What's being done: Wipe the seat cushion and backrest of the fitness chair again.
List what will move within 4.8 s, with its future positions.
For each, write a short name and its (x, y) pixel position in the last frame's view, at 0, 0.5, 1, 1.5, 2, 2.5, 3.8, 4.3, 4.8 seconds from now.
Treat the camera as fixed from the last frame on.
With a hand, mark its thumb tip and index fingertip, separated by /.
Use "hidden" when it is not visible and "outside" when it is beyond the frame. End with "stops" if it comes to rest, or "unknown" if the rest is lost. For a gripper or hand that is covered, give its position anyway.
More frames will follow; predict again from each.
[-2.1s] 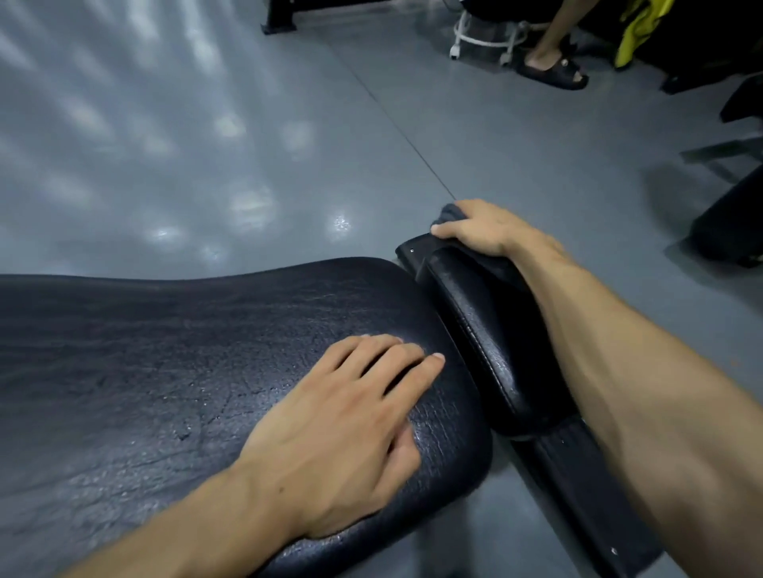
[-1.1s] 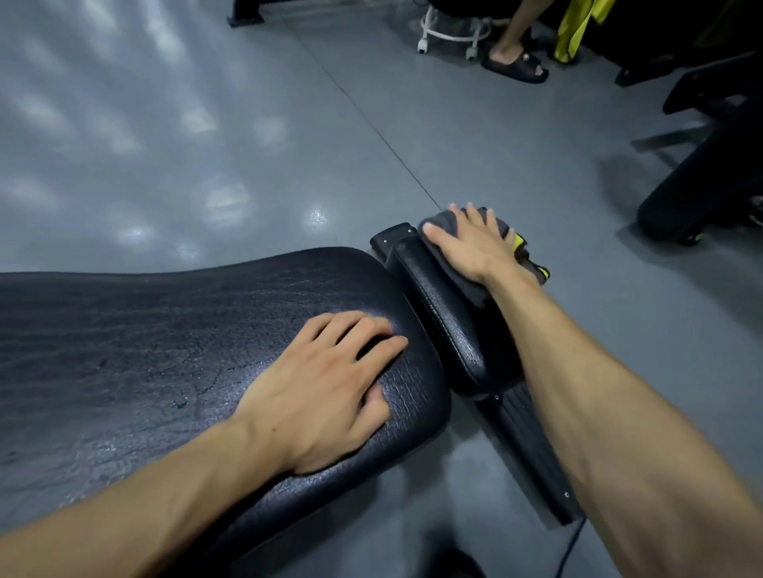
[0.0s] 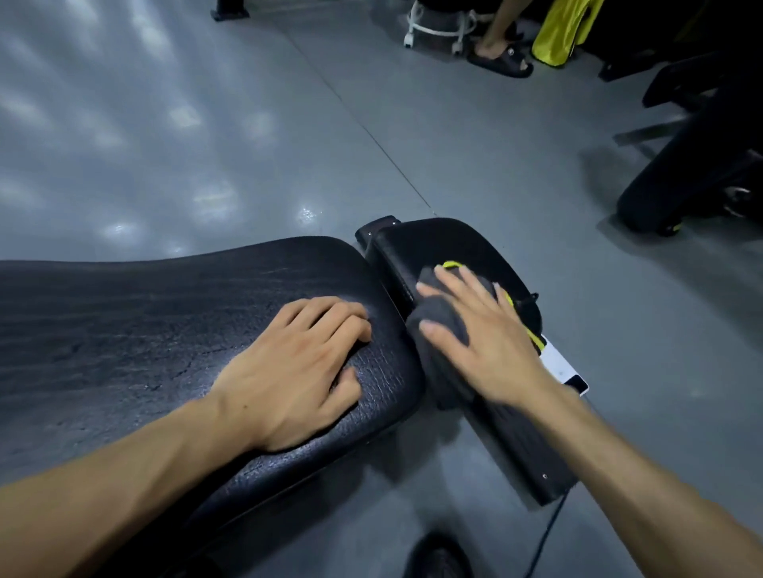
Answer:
grey and yellow towel: (463, 328) (459, 325) (451, 327) (318, 422) (246, 374) (187, 309) outside (246, 436) (83, 443)
left hand: (351, 372)/(358, 345) (351, 369)/(356, 344) (347, 363)/(338, 336) (130, 414)/(161, 354) (47, 457)/(95, 378) outside/(53, 380) outside outside outside
right hand: (425, 320)/(419, 284) (416, 314)/(435, 262) (417, 318)/(421, 276) (284, 476)/(262, 388) (201, 399)/(195, 332) (132, 326)/(130, 281) outside (144, 434)/(210, 361) outside/(60, 363)

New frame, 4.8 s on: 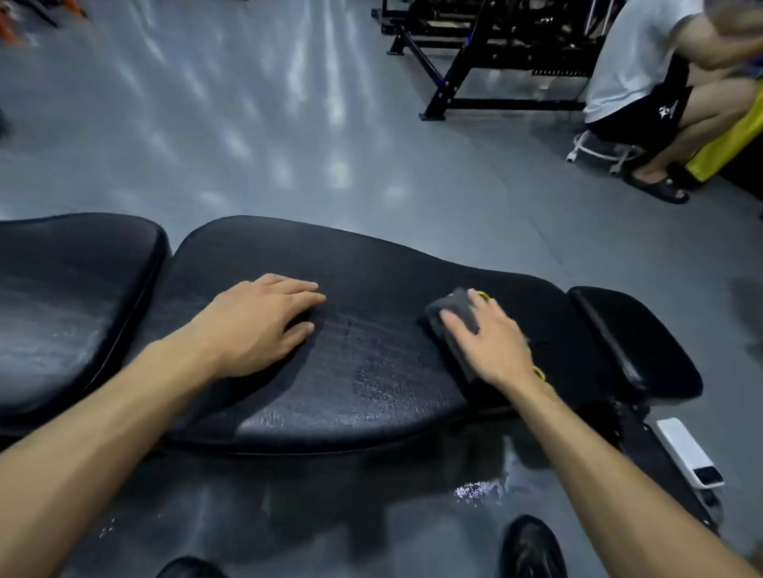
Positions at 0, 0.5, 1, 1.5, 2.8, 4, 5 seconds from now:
grey and yellow towel: (471, 334) (399, 308) (337, 286) (228, 263) (109, 391) outside outside
left hand: (314, 320)/(326, 292) (279, 301)/(287, 283) (243, 282)/(256, 272) (137, 287)/(165, 272) outside/(33, 282) outside outside
right hand: (444, 311)/(452, 298) (373, 309)/(380, 282) (314, 297)/(318, 269) (180, 272)/(189, 245) (74, 445)/(57, 390) outside outside

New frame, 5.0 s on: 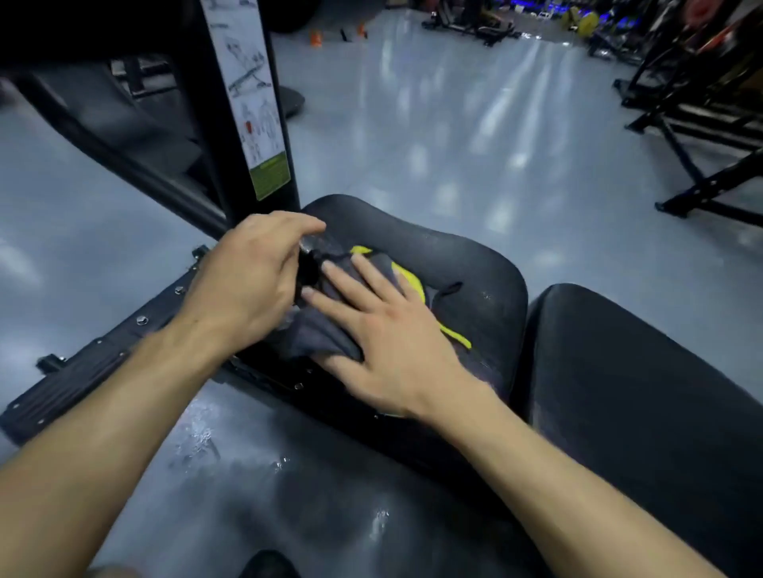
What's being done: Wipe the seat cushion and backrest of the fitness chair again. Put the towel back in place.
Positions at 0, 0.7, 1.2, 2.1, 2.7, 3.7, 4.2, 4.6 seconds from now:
grey and yellow towel: (352, 310) (454, 397) (318, 260) (454, 250) (317, 209) (252, 315) (418, 393) (323, 433)
left hand: (285, 248)/(316, 229) (214, 283)/(255, 253) (195, 266)/(231, 251) (214, 264)/(248, 249) (204, 247)/(239, 235) (162, 267)/(178, 274) (382, 336)/(395, 326) (280, 279)/(296, 273)
right hand: (322, 353)/(311, 293) (408, 444)/(428, 351) (272, 296)/(285, 217) (443, 221)/(464, 224) (302, 193)/(324, 201) (234, 226)/(246, 263) (435, 275)/(394, 301) (447, 470)/(440, 456)

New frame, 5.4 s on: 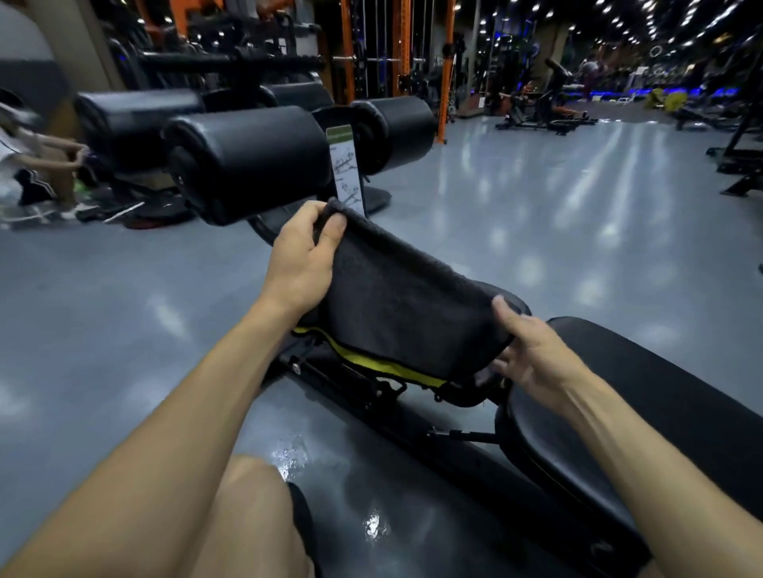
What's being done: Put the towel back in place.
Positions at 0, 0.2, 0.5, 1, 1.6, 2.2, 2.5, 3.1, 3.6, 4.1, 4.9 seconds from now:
grey and yellow towel: (399, 304) (405, 307) (437, 275) (437, 179) outside outside outside outside outside outside outside
left hand: (342, 212)/(347, 219) (352, 213)/(355, 218) (390, 236)/(387, 221) (459, 197)/(436, 162) outside outside outside outside outside outside outside
right hand: (487, 307)/(471, 314) (486, 295)/(476, 300) (477, 229)/(473, 237) (445, 160)/(450, 160) outside outside outside outside outside outside outside

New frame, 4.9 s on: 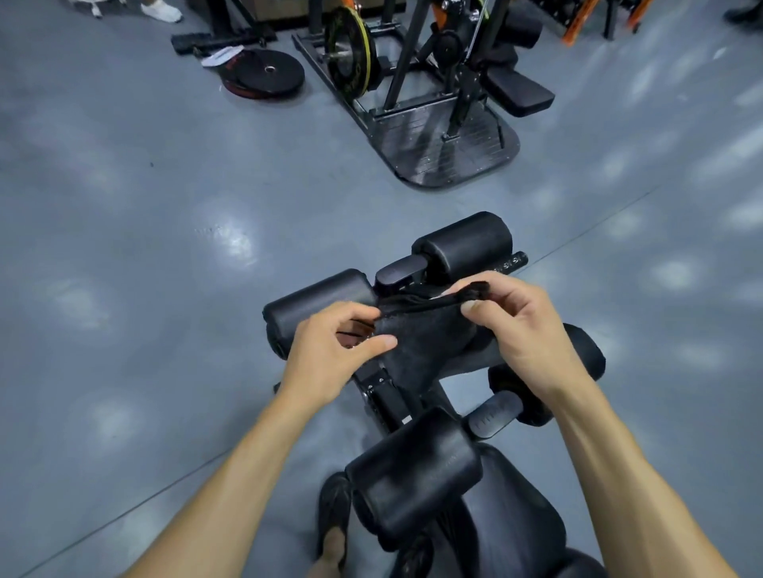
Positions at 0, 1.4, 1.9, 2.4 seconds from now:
grey and yellow towel: (423, 334) (441, 364) (463, 350) (448, 385)
left hand: (395, 343)/(383, 321) (397, 337)/(392, 328) (434, 323)/(458, 304) (413, 381)/(434, 361)
right hand: (471, 304)/(450, 296) (486, 346)/(462, 335) (520, 328)/(531, 337) (496, 344)/(493, 348)

